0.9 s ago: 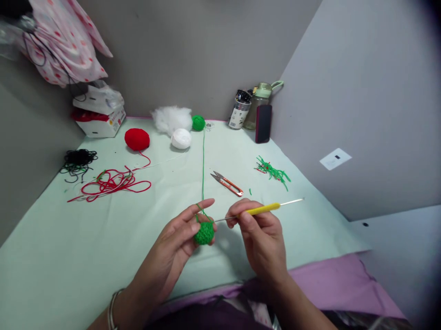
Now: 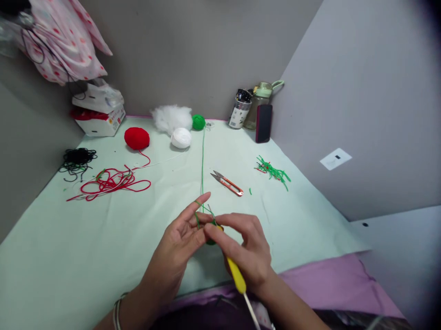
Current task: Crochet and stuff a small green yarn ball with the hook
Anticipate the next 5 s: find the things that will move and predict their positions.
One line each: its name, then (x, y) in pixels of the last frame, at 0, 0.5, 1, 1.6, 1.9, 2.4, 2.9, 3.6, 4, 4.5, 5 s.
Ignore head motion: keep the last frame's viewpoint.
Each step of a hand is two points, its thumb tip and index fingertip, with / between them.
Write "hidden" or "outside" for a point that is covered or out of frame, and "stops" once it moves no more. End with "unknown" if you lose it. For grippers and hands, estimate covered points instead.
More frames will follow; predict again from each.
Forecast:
small green crocheted ball: (211, 238) (210, 242) (206, 238) (211, 240) (207, 235) (214, 238) (206, 240) (133, 192) (144, 204) (150, 204) (173, 196)
yellow-handled crochet hook: (233, 269) (253, 224) (260, 238) (254, 217) (228, 260) (235, 263) (255, 218) (117, 210) (129, 236) (147, 234) (199, 191)
red thread snips: (228, 183) (228, 183) (228, 183) (228, 183) (228, 183) (228, 183) (228, 183) (221, 174) (192, 188) (173, 209) (184, 211)
left hand: (215, 222)/(209, 195) (214, 224)/(217, 205) (213, 217)/(214, 202) (215, 219)/(211, 196) (213, 214)/(211, 198) (218, 217)/(212, 194) (215, 218)/(214, 216) (112, 155)/(120, 178) (124, 172)/(129, 194) (143, 174)/(141, 193) (184, 178)/(181, 183)
right hand: (217, 234)/(204, 228) (228, 220)/(218, 221) (229, 225)/(217, 220) (228, 216)/(219, 217) (220, 228)/(202, 224) (225, 223)/(207, 220) (224, 216)/(214, 218) (230, 177)/(224, 182) (191, 194)/(191, 190) (177, 217)/(179, 217) (181, 204)/(185, 184)

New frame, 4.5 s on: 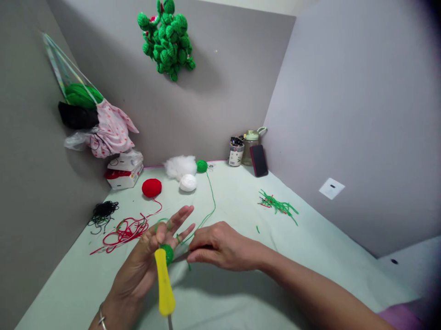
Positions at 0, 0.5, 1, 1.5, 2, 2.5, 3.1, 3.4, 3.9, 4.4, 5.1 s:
small green crocheted ball: (166, 254) (182, 243) (185, 256) (185, 254) (182, 249) (181, 233) (185, 237) (180, 239) stops
yellow-handled crochet hook: (164, 281) (205, 237) (233, 210) (218, 225) (220, 219) (224, 215) (223, 216) (219, 223) (218, 222) (222, 217) (222, 218)
red thread snips: (183, 257) (193, 258) (203, 253) stops
left hand: (162, 229)/(159, 244) (191, 225)/(189, 229) (199, 234)/(198, 232) (198, 237)/(198, 241) (193, 234)/(193, 241) (187, 228)/(187, 235) (187, 239)/(193, 229) (186, 240)/(189, 235) (188, 234)/(192, 230) (182, 222)/(192, 229) (188, 230)/(188, 230)
right hand: (186, 264)/(188, 264) (189, 251)/(192, 231) (226, 198)/(216, 193) (196, 237)/(202, 245) (200, 228)/(201, 235) (203, 220)/(205, 226) (201, 220)/(203, 227) (196, 228)/(199, 237) (197, 228)/(200, 236) (200, 222)/(202, 230) (200, 222)/(203, 230)

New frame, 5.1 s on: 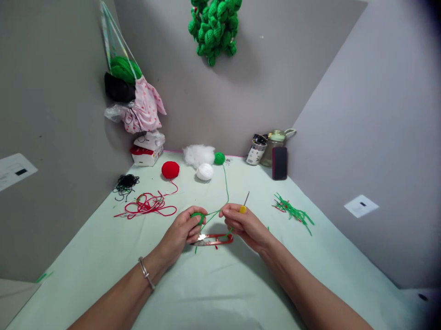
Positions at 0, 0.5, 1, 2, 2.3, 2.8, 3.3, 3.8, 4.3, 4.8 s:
small green crocheted ball: (198, 218) (197, 216) (201, 218) (200, 220) (207, 220) (234, 199) (245, 186) stops
yellow-handled crochet hook: (243, 210) (243, 209) (243, 209) (244, 207) (247, 205) (260, 193) (265, 188) (224, 215) (232, 159) (222, 154)
left hand: (208, 214)/(206, 215) (206, 211)/(203, 215) (205, 208)/(206, 214) (206, 207)/(209, 226) (210, 218)/(215, 214) (198, 205)/(209, 211) (198, 204)/(208, 213) (201, 205)/(207, 212) (219, 235)/(213, 248) (204, 235)/(205, 248)
right hand: (221, 209)/(220, 218) (222, 209)/(221, 216) (221, 208)/(221, 216) (223, 207)/(223, 213) (226, 204)/(225, 211) (243, 188)/(239, 193) (252, 189)/(251, 186) (219, 220)/(215, 223) (219, 161)/(221, 158) (216, 155)/(219, 152)

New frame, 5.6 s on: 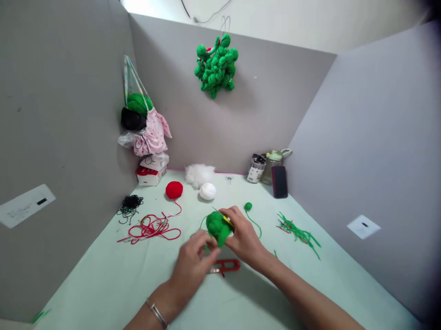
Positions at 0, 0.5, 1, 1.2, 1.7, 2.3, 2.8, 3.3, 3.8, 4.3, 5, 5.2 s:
yellow-handled crochet hook: (227, 219) (230, 177) (247, 212) (244, 217) (245, 216) (245, 218) (226, 238) (244, 227) (254, 235) (242, 237) (240, 238) (239, 239)
green yarn ball: (217, 225) (224, 181) (220, 177) stops
loose coil of green yarn: hidden (222, 179) (220, 228) (220, 228) (226, 222) (241, 216) (250, 223) stops
left hand: (222, 253)/(217, 255) (213, 236)/(208, 236) (211, 234)/(208, 239) (201, 221)/(205, 226) (202, 225)/(203, 231) (195, 226)/(202, 228) (198, 228)/(204, 232) (199, 224)/(209, 218) (223, 232)/(231, 236) (219, 239)/(220, 239) (218, 236)/(220, 237) (219, 239)/(218, 230)
right hand: (220, 230)/(215, 214) (223, 181)/(226, 175) (238, 219)/(236, 216) (232, 217)/(231, 224) (232, 220)/(235, 223) (236, 221)/(235, 210) (214, 251)/(217, 253) (229, 233)/(230, 239) (239, 243)/(242, 247) (225, 242)/(224, 241) (222, 241)/(222, 251) (221, 244)/(222, 254)

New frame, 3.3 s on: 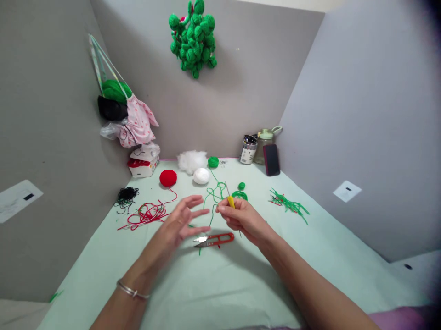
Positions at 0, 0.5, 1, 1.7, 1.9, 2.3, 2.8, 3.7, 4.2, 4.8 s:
yellow-handled crochet hook: (231, 202) (239, 206) (229, 210) (229, 212) (227, 213) (224, 215) (227, 212) (230, 211) (229, 211) (239, 209)
left hand: (185, 201)/(198, 197) (211, 208)/(219, 211) (208, 215)/(209, 215) (208, 213)/(211, 214) (209, 216)/(209, 208) (209, 218)/(208, 208) (212, 219)/(210, 215) (212, 219)/(211, 215) (215, 221)/(212, 224) (208, 216)/(205, 221)
right hand: (216, 208)/(219, 214) (224, 215)/(229, 218) (213, 216)/(213, 217) (211, 216)/(213, 225) (210, 219)/(212, 227) (209, 224)/(211, 227) (211, 218)/(214, 222) (212, 216)/(217, 215) (210, 217)/(216, 216) (237, 200)/(227, 214)

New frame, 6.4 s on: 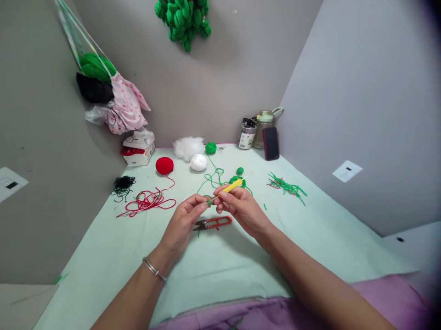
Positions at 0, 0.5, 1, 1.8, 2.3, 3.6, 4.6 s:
yellow-handled crochet hook: (231, 187) (234, 189) (248, 199) (261, 210) (267, 220) (270, 246) (269, 244)
left hand: (211, 202)/(208, 207) (214, 210)/(215, 213) (178, 185)/(166, 196) (148, 182)/(178, 189) (215, 209)/(226, 206) (227, 218)/(224, 205) (230, 223)/(225, 206)
right hand: (219, 192)/(215, 195) (218, 194)/(213, 198) (237, 208)/(229, 214) (245, 217)/(238, 221) (241, 221)/(233, 223) (240, 229)/(230, 229) (238, 231)/(229, 228)

